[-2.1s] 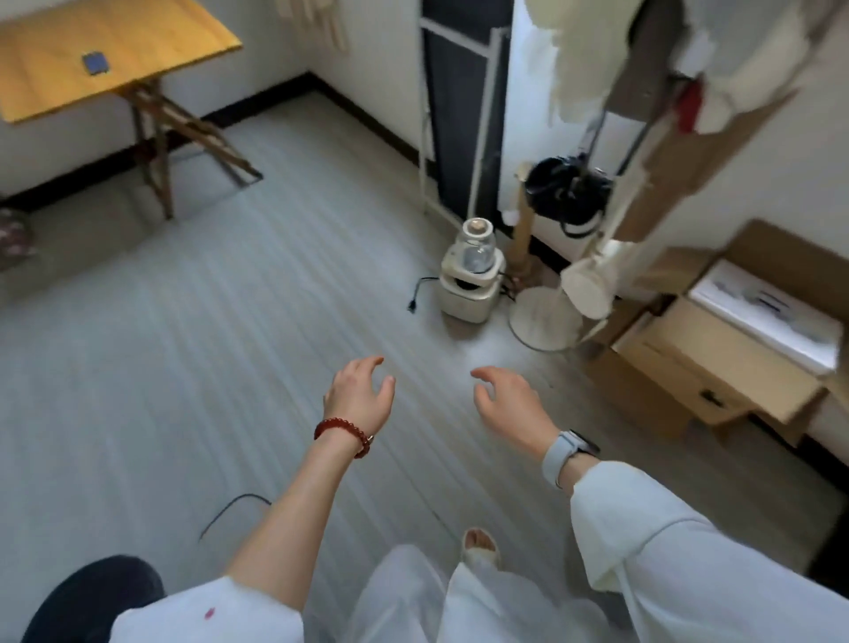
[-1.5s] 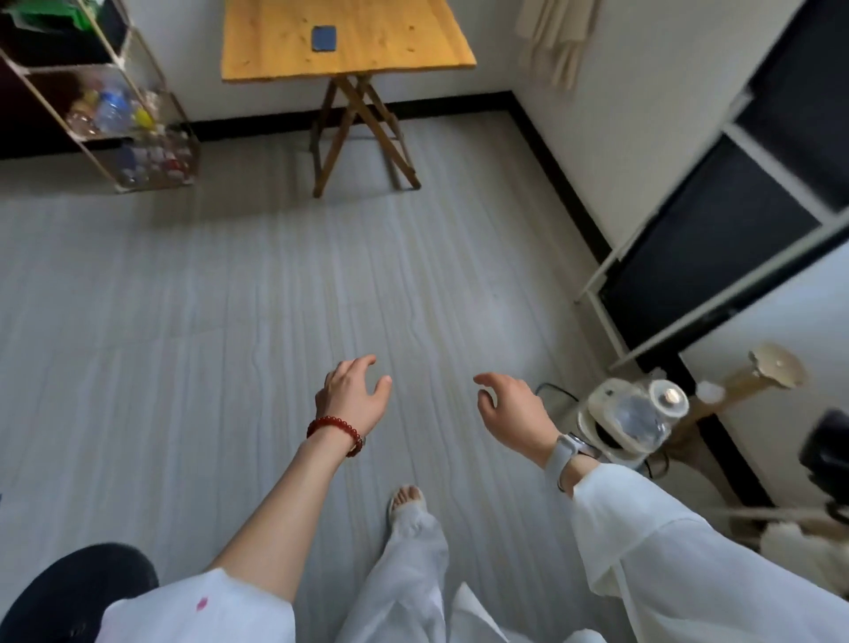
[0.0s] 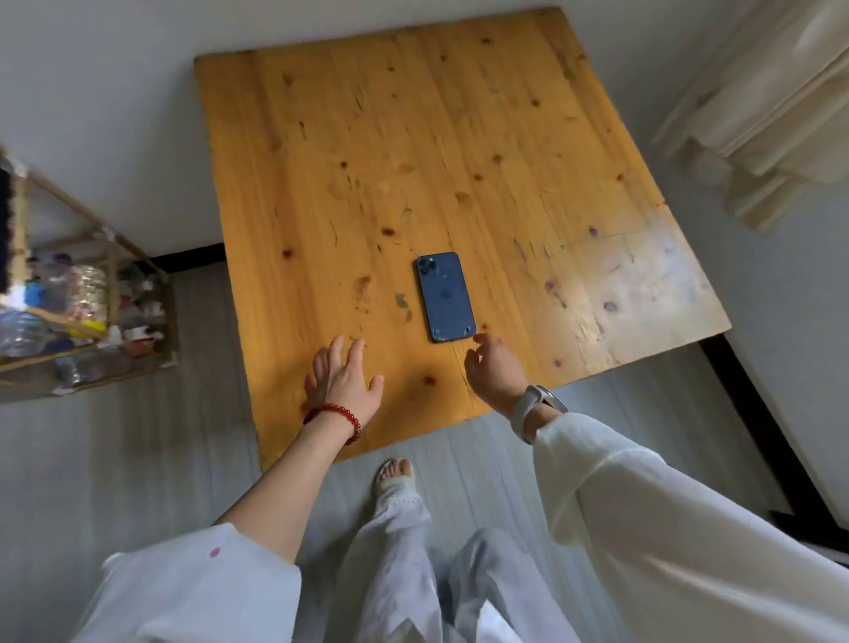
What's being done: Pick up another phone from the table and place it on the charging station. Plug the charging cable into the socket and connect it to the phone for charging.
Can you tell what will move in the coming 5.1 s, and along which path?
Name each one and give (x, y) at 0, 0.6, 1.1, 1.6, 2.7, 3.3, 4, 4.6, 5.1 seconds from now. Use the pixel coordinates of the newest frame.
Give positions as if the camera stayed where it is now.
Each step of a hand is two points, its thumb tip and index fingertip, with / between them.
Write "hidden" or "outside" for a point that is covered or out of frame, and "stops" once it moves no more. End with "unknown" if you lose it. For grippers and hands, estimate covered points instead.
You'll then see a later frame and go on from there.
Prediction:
blue smartphone: (444, 296) (444, 290) (483, 356) outside hidden hidden hidden hidden hidden
left hand: (377, 373)/(359, 338) (388, 356)/(358, 311) (401, 354)/(388, 324) outside/(740, 624) unknown
right hand: (472, 350)/(475, 337) (421, 321)/(468, 308) (497, 369)/(495, 366) outside unknown

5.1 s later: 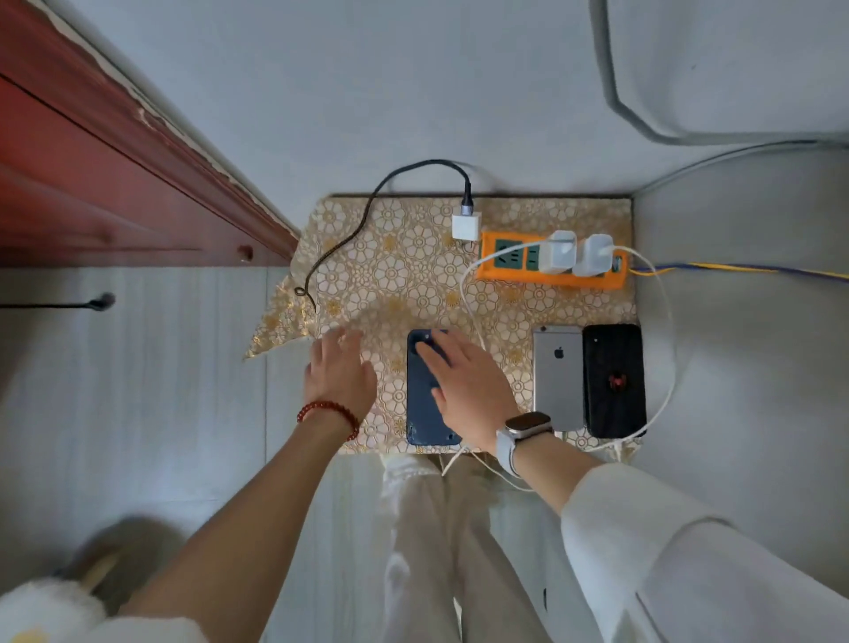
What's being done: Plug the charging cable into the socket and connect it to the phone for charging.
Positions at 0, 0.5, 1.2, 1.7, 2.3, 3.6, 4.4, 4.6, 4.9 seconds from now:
black multi-head charging cable: (305, 288) (336, 287) (391, 382) (377, 401) (416, 353) (412, 335) (417, 341) (416, 341) (403, 344)
white charger plug: (464, 227) (464, 227) (449, 233) (433, 277) (477, 233) (525, 253) (528, 251) (524, 252) (518, 250)
left hand: (363, 361)/(354, 328) (327, 276)/(312, 259) (327, 410)/(353, 391) (288, 463)/(307, 444) (382, 372)/(389, 363) (408, 345)/(411, 334) (404, 348)/(407, 337) (401, 350)/(404, 338) (390, 347)/(392, 337)
right hand: (434, 381)/(421, 336) (422, 398)/(415, 319) (397, 301)/(391, 304) (434, 281)/(421, 298) (539, 238)/(532, 247) (563, 232)/(564, 232) (560, 232)/(559, 233) (550, 232)/(552, 236) (525, 233)/(536, 230)

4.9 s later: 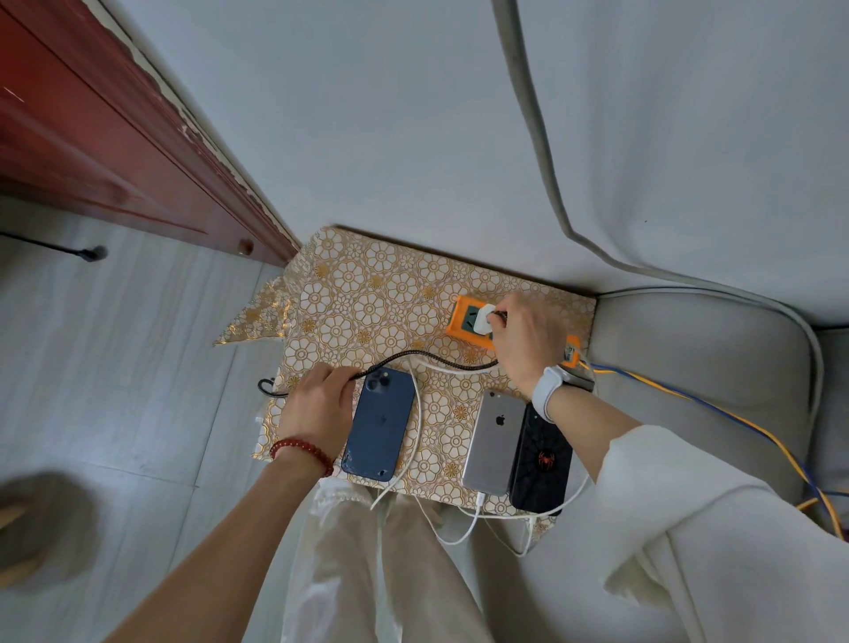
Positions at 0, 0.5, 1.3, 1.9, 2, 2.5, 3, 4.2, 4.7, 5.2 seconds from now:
black multi-head charging cable: (371, 369) (374, 363) (317, 414) (253, 423) (280, 417) (204, 507) (110, 459) (195, 482) (204, 461) (192, 474)
white charger plug: (486, 320) (485, 320) (483, 323) (471, 337) stops
left hand: (346, 377)/(352, 368) (352, 369)/(356, 359) (297, 418)/(299, 417) (248, 451)/(255, 462) (229, 449)/(247, 446) (227, 554)/(237, 572) (191, 563)/(207, 507) (192, 550)/(200, 564) (141, 553)/(114, 526) (241, 596)/(250, 600)
right hand: (492, 308)/(503, 307) (490, 322)/(496, 316) (487, 317)/(495, 307) (264, 567)/(251, 561) (280, 551)/(262, 566) (295, 536)/(290, 513) (291, 600)/(273, 616) (268, 642)/outside (324, 616)/(321, 606) (293, 619)/(294, 626)

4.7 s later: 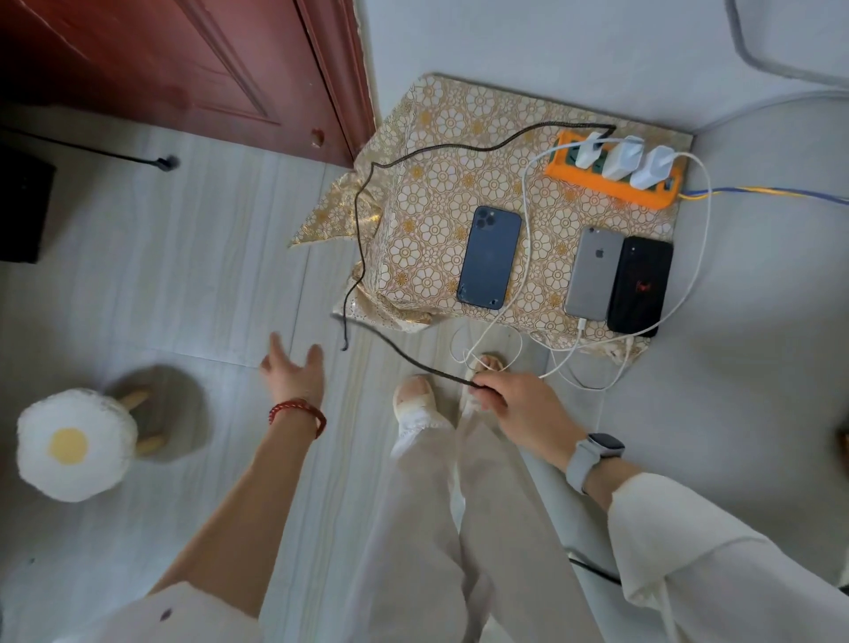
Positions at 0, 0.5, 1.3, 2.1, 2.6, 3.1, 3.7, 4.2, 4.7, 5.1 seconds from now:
blue smartphone: (488, 257) (488, 257) (488, 257) (488, 257) (488, 257) (488, 257) (488, 257) (491, 256) (493, 263) (476, 245)
black multi-head charging cable: (362, 265) (361, 267) (359, 275) (358, 273) (359, 267) (361, 264) (367, 255) (382, 221) (402, 183) (409, 178)
left hand: (313, 349)/(282, 336) (412, 363)/(416, 371) (372, 370)/(381, 375) (323, 373)/(338, 375) (391, 347)/(398, 350) (440, 332)/(447, 337) (409, 364)/(382, 356) (462, 277)/(468, 274) (472, 278)/(483, 277) (463, 265)/(467, 264)
right hand: (477, 383)/(469, 383) (456, 380)/(456, 387) (498, 377)/(508, 382) (620, 289)/(627, 281) (495, 354)/(478, 359) (461, 371)/(449, 382) (481, 355)/(471, 366) (504, 280)/(505, 291) (535, 285)/(521, 299) (497, 302)/(498, 329)

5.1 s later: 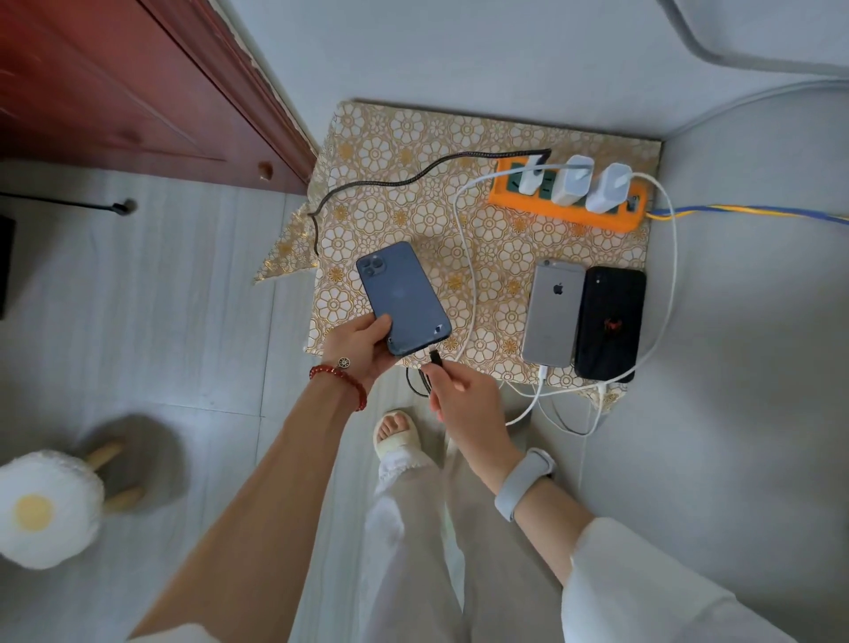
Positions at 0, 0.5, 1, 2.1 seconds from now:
blue smartphone: (403, 297) (414, 294) (421, 305) (462, 297)
black multi-head charging cable: (316, 228) (319, 225) (322, 219) (331, 201)
left hand: (389, 321)/(399, 316) (398, 318)/(406, 311) (403, 333)/(410, 324) (426, 330)/(422, 282)
right hand: (427, 366)/(430, 398) (432, 365)/(438, 401) (434, 376)/(434, 410) (521, 367)/(515, 331)

